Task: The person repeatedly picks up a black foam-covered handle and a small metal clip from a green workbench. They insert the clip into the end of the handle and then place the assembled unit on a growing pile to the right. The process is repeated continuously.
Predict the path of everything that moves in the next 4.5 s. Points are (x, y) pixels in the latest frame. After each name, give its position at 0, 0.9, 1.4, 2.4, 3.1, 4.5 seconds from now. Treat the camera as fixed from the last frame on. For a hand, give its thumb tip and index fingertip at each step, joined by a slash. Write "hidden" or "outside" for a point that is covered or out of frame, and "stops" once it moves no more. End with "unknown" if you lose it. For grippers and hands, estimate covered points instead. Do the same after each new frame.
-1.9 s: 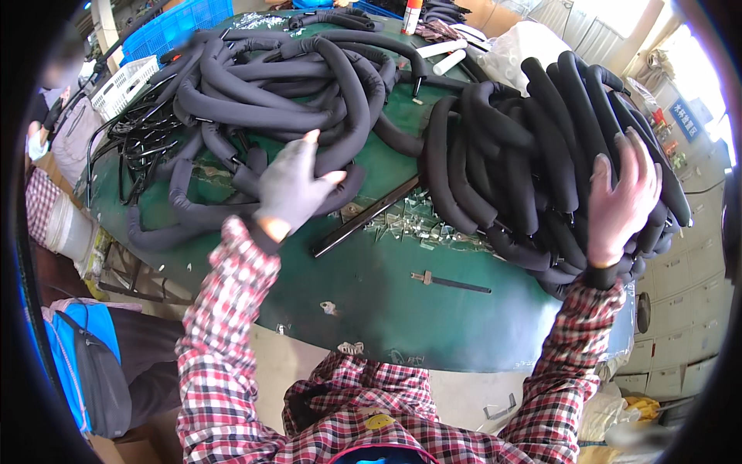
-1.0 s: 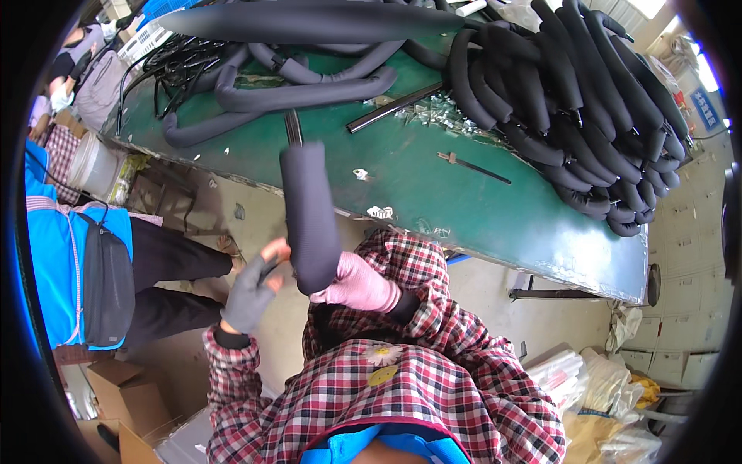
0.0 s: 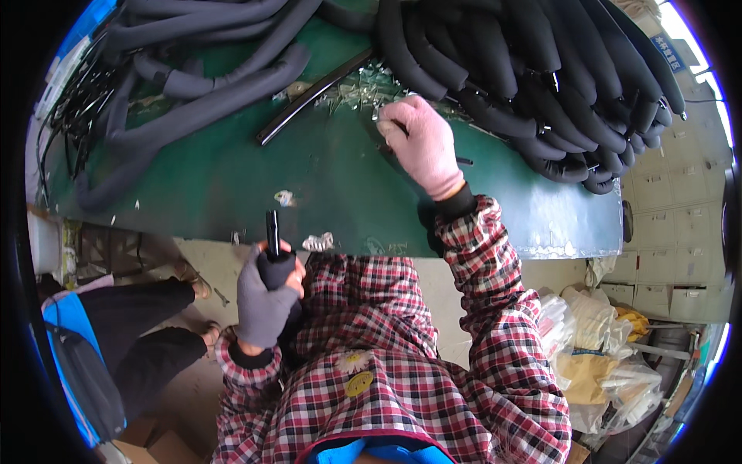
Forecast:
black foam-covered handle: (277, 267) (309, 280) (316, 290) (337, 288) (342, 286) (323, 277)
thin metal tool with black grip: (459, 160) (459, 160) (459, 160) (459, 160) (459, 160) (375, 231)
small metal clip: (380, 114) (329, 258) (326, 261) (358, 239) hidden (342, 245)
left hand: (299, 276)/(287, 250) (334, 277)/(312, 251) (336, 285)/(317, 256) (344, 283)/(336, 254) (347, 277)/(338, 253) (329, 278)/(321, 261)
right hand: (384, 124)/(385, 122) (340, 259)/(312, 260) (346, 268)/(315, 261) (383, 229)/(340, 233) (375, 239)/(340, 239) (379, 235)/(376, 226)

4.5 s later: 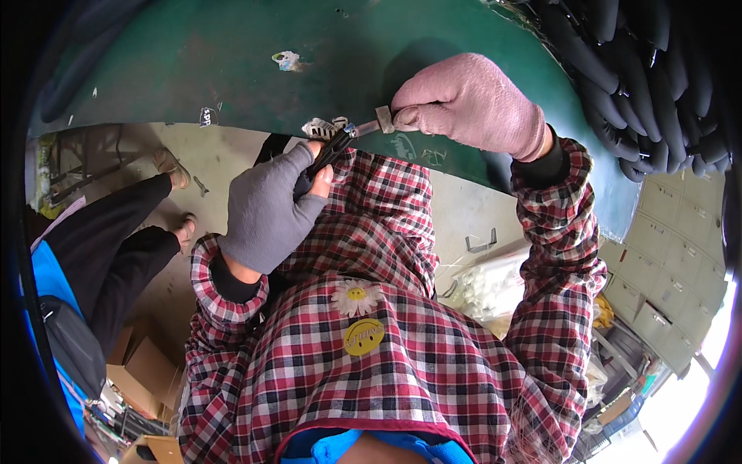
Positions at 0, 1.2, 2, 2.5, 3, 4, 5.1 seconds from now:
black foam-covered handle: (319, 166) (331, 182) (318, 159) (198, 272) (267, 237) (270, 206) (293, 185)
thin metal tool with black grip: (400, 117) (399, 130) (378, 120) (476, 51) stops
left hand: (326, 169)/(318, 146) (340, 184)/(333, 158) (329, 159)/(322, 137) (113, 373)/(101, 324) (135, 219)/(145, 209) (300, 219)/(283, 182) (331, 185)/(305, 151)
right hand: (403, 124)/(401, 113) (398, 133)/(407, 131) (379, 118)/(395, 118) (374, 225)/(371, 215) (339, 208)/(308, 186) (425, 16)/(432, 20) (348, 159)/(324, 152)

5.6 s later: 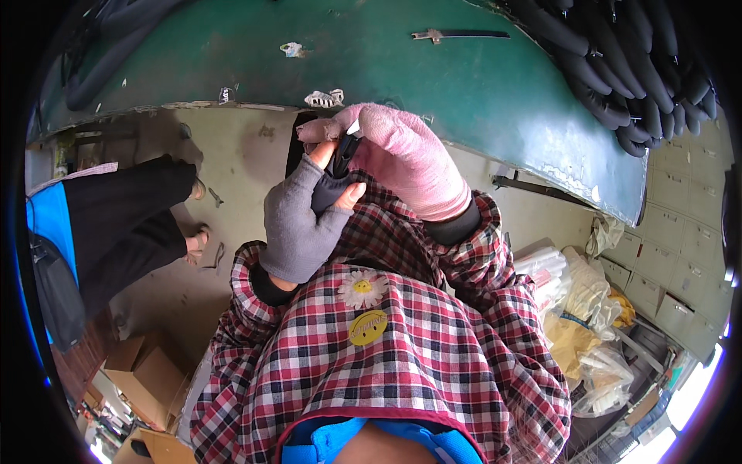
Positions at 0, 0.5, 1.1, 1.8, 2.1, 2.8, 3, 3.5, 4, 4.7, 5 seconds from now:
black foam-covered handle: (332, 186) (339, 186) (332, 167) (323, 150) (325, 149) (332, 172) (333, 175) (340, 175) (323, 145) (198, 285) (198, 251)
thin metal tool with black grip: (459, 34) (459, 34) (459, 34) (449, 87) (411, 99) (396, 116) (395, 117) (389, 127) (363, 111) (471, 37) (471, 37)
left hand: (359, 185)/(333, 136) (351, 186)/(335, 142) (342, 166)/(329, 120) (335, 154)/(334, 104) (338, 159)/(336, 105) (345, 179)/(349, 121) (344, 183)/(350, 126) (353, 181)/(355, 130) (333, 149)/(338, 104) (128, 307)/(105, 258) unknown
right hand: (378, 111)/(327, 128) (377, 121)/(336, 133) (417, 92)/(355, 88) (452, 96)/(457, 88) (416, 106)/(408, 99) (395, 124)/(398, 114) (395, 127)/(398, 119) (388, 136)/(397, 121) (360, 111)/(380, 110) (369, 99)/(388, 47) (334, 175)/(323, 147)

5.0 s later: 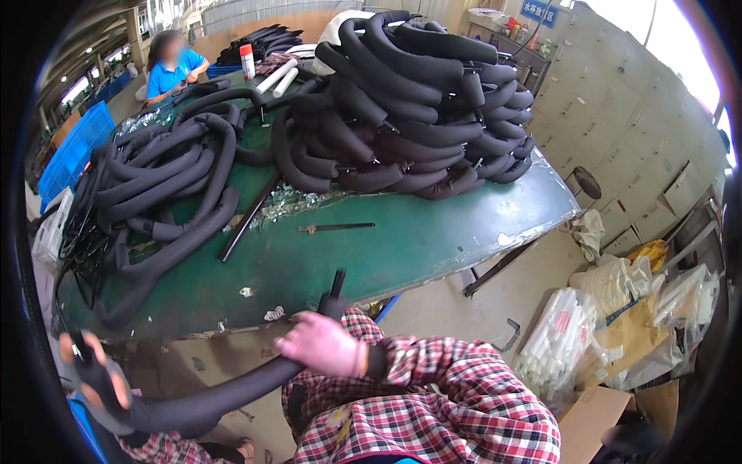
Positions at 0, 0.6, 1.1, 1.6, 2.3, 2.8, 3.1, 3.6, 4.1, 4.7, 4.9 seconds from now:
black foam-covered handle: (226, 397) (380, 22) (385, 25) (401, 42) stops
black foam-covered handle: (220, 172) (220, 172) (220, 172) (214, 171) (250, 392) (268, 343) (265, 345) (254, 350) (265, 358) (268, 352) (272, 354)
small metal clip: hidden hidden hidden hidden hidden hidden (292, 212) (292, 297) (285, 349) (278, 337) (285, 340)
left hand: (82, 381)/(64, 325) (215, 294)/(210, 277) (176, 267)/(166, 248) (201, 211)/(195, 201) (262, 394)/(235, 361) (291, 348)/(269, 330) (287, 349)/(264, 332) (274, 352)/(253, 333) (284, 354)/(259, 338) (285, 349)/(260, 333) (291, 348)/(263, 332)
right hand: (302, 357)/(284, 342) (393, 33)/(411, 16) (422, 41)/(426, 21) (325, 212)/(317, 198) (277, 428)/(274, 418) (296, 228)/(291, 221) (295, 210)/(297, 208) (289, 279)/(284, 283) (286, 341)/(275, 346) (281, 335)/(267, 338) (288, 330)/(279, 333)

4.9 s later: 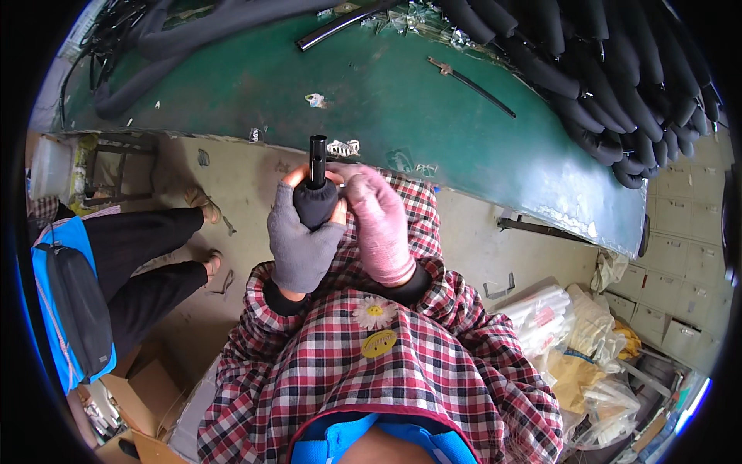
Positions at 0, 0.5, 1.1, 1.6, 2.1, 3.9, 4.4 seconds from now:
black foam-covered handle: (315, 201) (337, 204) (354, 208) (357, 202) (313, 195) (314, 208) (353, 194)
small metal clip: (342, 188) (370, 147) (375, 154) hidden hidden (376, 162) (366, 165)
left hand: (342, 202)/(317, 165) (362, 208)/(339, 171) (370, 210)/(352, 178) (369, 205)/(353, 175) (337, 195)/(319, 174) (338, 196)/(324, 172) (355, 204)/(346, 175)
right hand: (354, 178)/(335, 174) (395, 144)/(352, 136) (393, 149)/(361, 157) (394, 147)/(365, 152) (404, 141)/(389, 132) (398, 159)/(361, 155) (390, 145)/(351, 154)

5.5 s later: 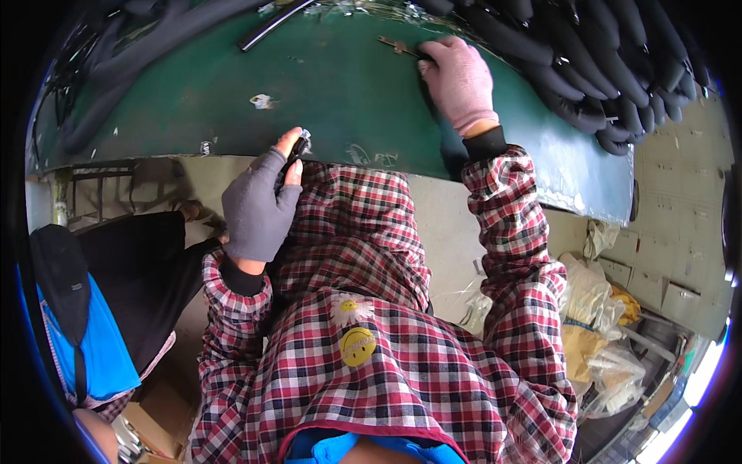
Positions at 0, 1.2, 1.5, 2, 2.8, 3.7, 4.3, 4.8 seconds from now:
black foam-covered handle: (290, 162) (305, 175) (308, 179) (312, 178) (308, 183) (247, 243) (282, 257) (282, 233)
thin metal tool with black grip: (417, 55) (346, 139) (348, 140) (337, 152) (343, 141) (444, 76) stops
small metal clip: (305, 137) (314, 157) hidden hidden hidden hidden hidden hidden
left hand: (300, 165)/(298, 130) (304, 187)/(301, 148) (307, 192)/(303, 153) (310, 192)/(308, 154) (298, 190)/(296, 161) (249, 194)/(248, 200) (190, 229)/(199, 184) (306, 241)/(297, 212)
right hand: (426, 62)/(428, 51) (349, 141)/(352, 139) (342, 144)/(360, 143) (336, 150)/(356, 145) (346, 136)/(369, 130) (291, 220)/(283, 195) (286, 305)/(261, 269) (334, 224)/(328, 215)

